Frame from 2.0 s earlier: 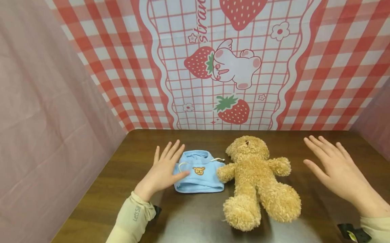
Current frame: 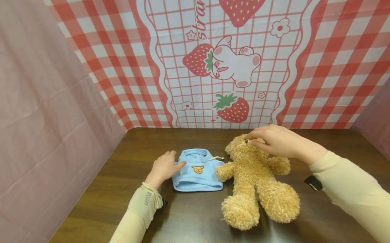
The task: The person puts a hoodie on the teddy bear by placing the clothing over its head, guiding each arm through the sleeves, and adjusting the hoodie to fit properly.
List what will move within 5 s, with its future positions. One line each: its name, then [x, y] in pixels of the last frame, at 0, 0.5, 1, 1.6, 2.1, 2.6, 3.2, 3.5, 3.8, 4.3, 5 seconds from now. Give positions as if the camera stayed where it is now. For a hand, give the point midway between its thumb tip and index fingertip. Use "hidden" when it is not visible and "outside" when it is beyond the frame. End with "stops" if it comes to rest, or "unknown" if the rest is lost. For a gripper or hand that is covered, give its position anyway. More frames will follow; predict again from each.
light blue toy hoodie: [197, 170] [197, 170] [197, 171] [197, 171] [198, 170] [198, 170] [196, 161] [196, 152] [199, 149] [205, 147] [215, 143]
left hand: [185, 157] [186, 160] [187, 162] [187, 164] [188, 159] [191, 158] [189, 153] [188, 146] [188, 142] [196, 139] [202, 136]
right hand: [250, 141] [236, 149] [226, 157] [219, 163] [220, 162] [220, 164] [219, 159] [221, 150] [222, 143] [229, 141] [240, 131]

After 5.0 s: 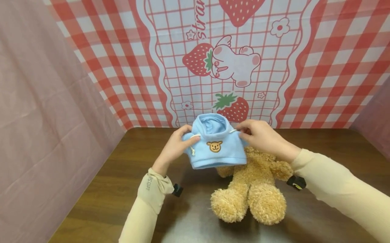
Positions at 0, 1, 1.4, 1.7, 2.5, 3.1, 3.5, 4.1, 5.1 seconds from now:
light blue toy hoodie: [215, 143] [233, 138] [243, 142] [249, 141] [254, 148] [254, 148] [255, 148] [254, 149] [248, 152]
tan teddy bear: [252, 177] [252, 177] [252, 177] [252, 177] [252, 177] [252, 177] [252, 177] [254, 180] [248, 184]
left hand: [202, 135] [212, 130] [220, 134] [223, 132] [226, 138] [231, 145] [235, 148] [236, 148] [231, 149]
right hand: [240, 131] [262, 125] [272, 125] [281, 125] [286, 136] [283, 140] [280, 141] [276, 145] [266, 149]

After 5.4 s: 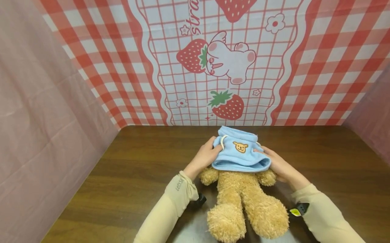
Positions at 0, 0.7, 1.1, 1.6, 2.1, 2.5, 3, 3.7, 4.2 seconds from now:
left hand: [225, 145] [223, 145] [220, 143] [216, 144] [213, 140] [221, 146] [225, 155] [221, 152] [221, 146]
right hand: [256, 146] [260, 151] [268, 149] [269, 148] [267, 147] [264, 153] [262, 161] [262, 158] [257, 160]

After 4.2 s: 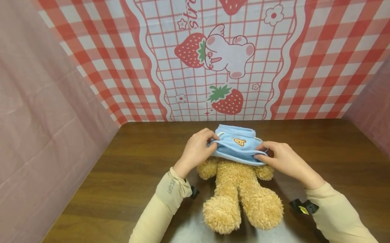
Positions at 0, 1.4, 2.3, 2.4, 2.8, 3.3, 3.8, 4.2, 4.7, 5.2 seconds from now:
light blue toy hoodie: [238, 144] [241, 139] [235, 124] [234, 122] [232, 118] [228, 118] [228, 121] [228, 125] [227, 129] [227, 130]
left hand: [220, 141] [226, 126] [219, 118] [219, 117] [217, 113] [217, 113] [216, 120] [217, 125] [215, 135] [216, 142]
right hand: [257, 154] [259, 142] [254, 116] [253, 114] [250, 109] [243, 111] [245, 118] [244, 125] [244, 132] [246, 139]

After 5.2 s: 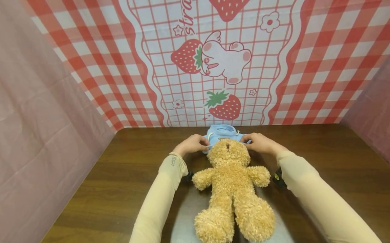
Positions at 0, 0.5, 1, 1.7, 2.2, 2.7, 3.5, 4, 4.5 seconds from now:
light blue toy hoodie: [224, 135] [225, 135] [224, 135] [224, 136] [223, 136] [223, 138] [221, 141] [224, 143] [226, 144]
tan teddy bear: [231, 186] [231, 186] [230, 185] [232, 186] [229, 186] [231, 190] [235, 193] [235, 195] [237, 196]
left hand: [213, 148] [214, 153] [214, 157] [212, 155] [216, 153] [217, 153] [221, 156] [224, 155] [228, 154]
right hand: [244, 145] [246, 148] [246, 154] [247, 153] [247, 149] [241, 148] [240, 150] [242, 152] [244, 153]

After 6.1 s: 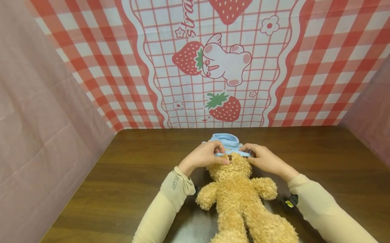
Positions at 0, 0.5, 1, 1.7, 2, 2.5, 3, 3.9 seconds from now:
tan teddy bear: [236, 196] [236, 196] [235, 195] [235, 196] [235, 196] [237, 197] [245, 201] [249, 203]
left hand: [230, 158] [230, 159] [223, 161] [213, 164] [215, 162] [216, 163] [218, 164] [215, 169]
right hand: [246, 154] [245, 155] [246, 159] [247, 159] [248, 160] [249, 163] [251, 166] [253, 170]

